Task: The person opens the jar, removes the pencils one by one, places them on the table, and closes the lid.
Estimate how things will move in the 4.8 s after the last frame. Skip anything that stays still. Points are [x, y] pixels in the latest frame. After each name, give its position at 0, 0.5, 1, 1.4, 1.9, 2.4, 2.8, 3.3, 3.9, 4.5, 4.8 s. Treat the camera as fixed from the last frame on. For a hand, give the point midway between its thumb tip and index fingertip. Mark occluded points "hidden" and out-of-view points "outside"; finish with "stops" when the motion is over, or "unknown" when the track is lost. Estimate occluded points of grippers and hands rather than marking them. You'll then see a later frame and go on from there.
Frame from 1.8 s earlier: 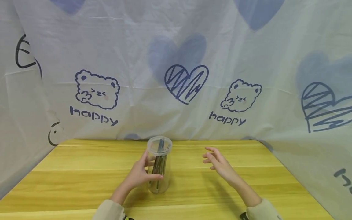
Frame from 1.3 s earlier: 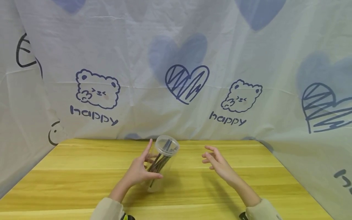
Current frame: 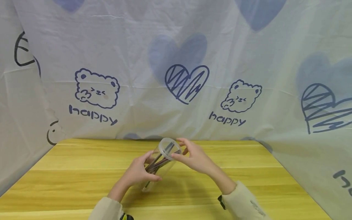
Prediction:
left hand: [161, 161] [160, 165] stops
right hand: [172, 145] [163, 145] [161, 148] [161, 149] [162, 155] [162, 148] [162, 148] [162, 148] [163, 148] [162, 154] [158, 145]

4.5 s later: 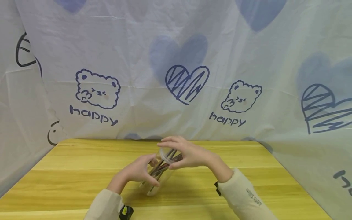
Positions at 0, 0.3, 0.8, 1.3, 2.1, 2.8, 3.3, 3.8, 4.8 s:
clear plastic jar: [160, 170] [159, 169] [160, 169] [160, 170] [154, 169] [148, 170] stops
round translucent lid: [171, 153] [170, 150] [171, 151] [170, 151] [176, 147] [182, 154] [183, 160] [178, 166] [174, 168]
left hand: [161, 168] [160, 168] [162, 167] [161, 168] [155, 170] [151, 167] [150, 167] [149, 167] [146, 157]
right hand: [163, 154] [159, 145] [163, 148] [162, 151] [169, 145] [178, 150] [183, 157] [181, 168] [178, 169]

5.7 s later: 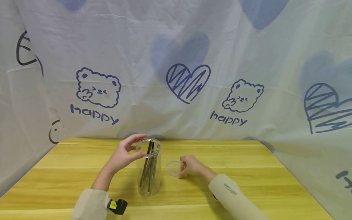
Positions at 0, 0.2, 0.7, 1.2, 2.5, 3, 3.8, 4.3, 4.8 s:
right hand: [179, 170] [178, 167] [180, 151] [177, 138] [152, 149] [150, 154] [152, 153] [153, 145] [159, 130]

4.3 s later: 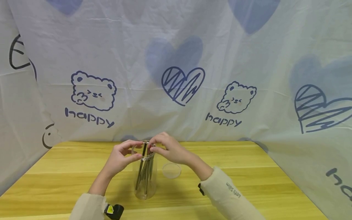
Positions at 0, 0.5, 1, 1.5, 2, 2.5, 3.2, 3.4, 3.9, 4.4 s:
red pencil: hidden [149, 152] [156, 140] [164, 128] [173, 122] [172, 140] [170, 160] [169, 167] [165, 185] [162, 194]
right hand: [149, 147] [155, 132] [164, 122] [170, 113] [178, 111] [175, 124] [171, 140] [169, 146] [164, 162] [160, 172]

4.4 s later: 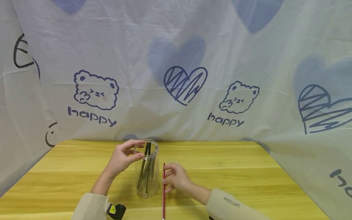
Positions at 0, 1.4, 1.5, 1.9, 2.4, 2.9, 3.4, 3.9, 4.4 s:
red pencil: [164, 193] [161, 201] stops
right hand: [162, 172] [159, 183] [159, 183] [161, 178] [162, 158] [159, 144] [153, 146] [148, 154] [149, 156]

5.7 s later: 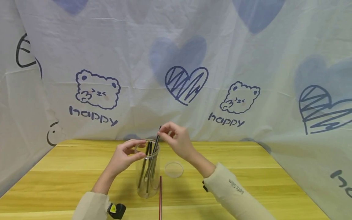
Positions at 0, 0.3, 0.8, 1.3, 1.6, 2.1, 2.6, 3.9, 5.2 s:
blue pencil: [153, 151] [157, 142] [163, 127] [177, 117] [177, 121] [175, 139] [168, 161] [164, 195] [165, 199]
right hand: [159, 132] [160, 126] [169, 112] [181, 107] [181, 109] [179, 123] [169, 141] [162, 175] [162, 182]

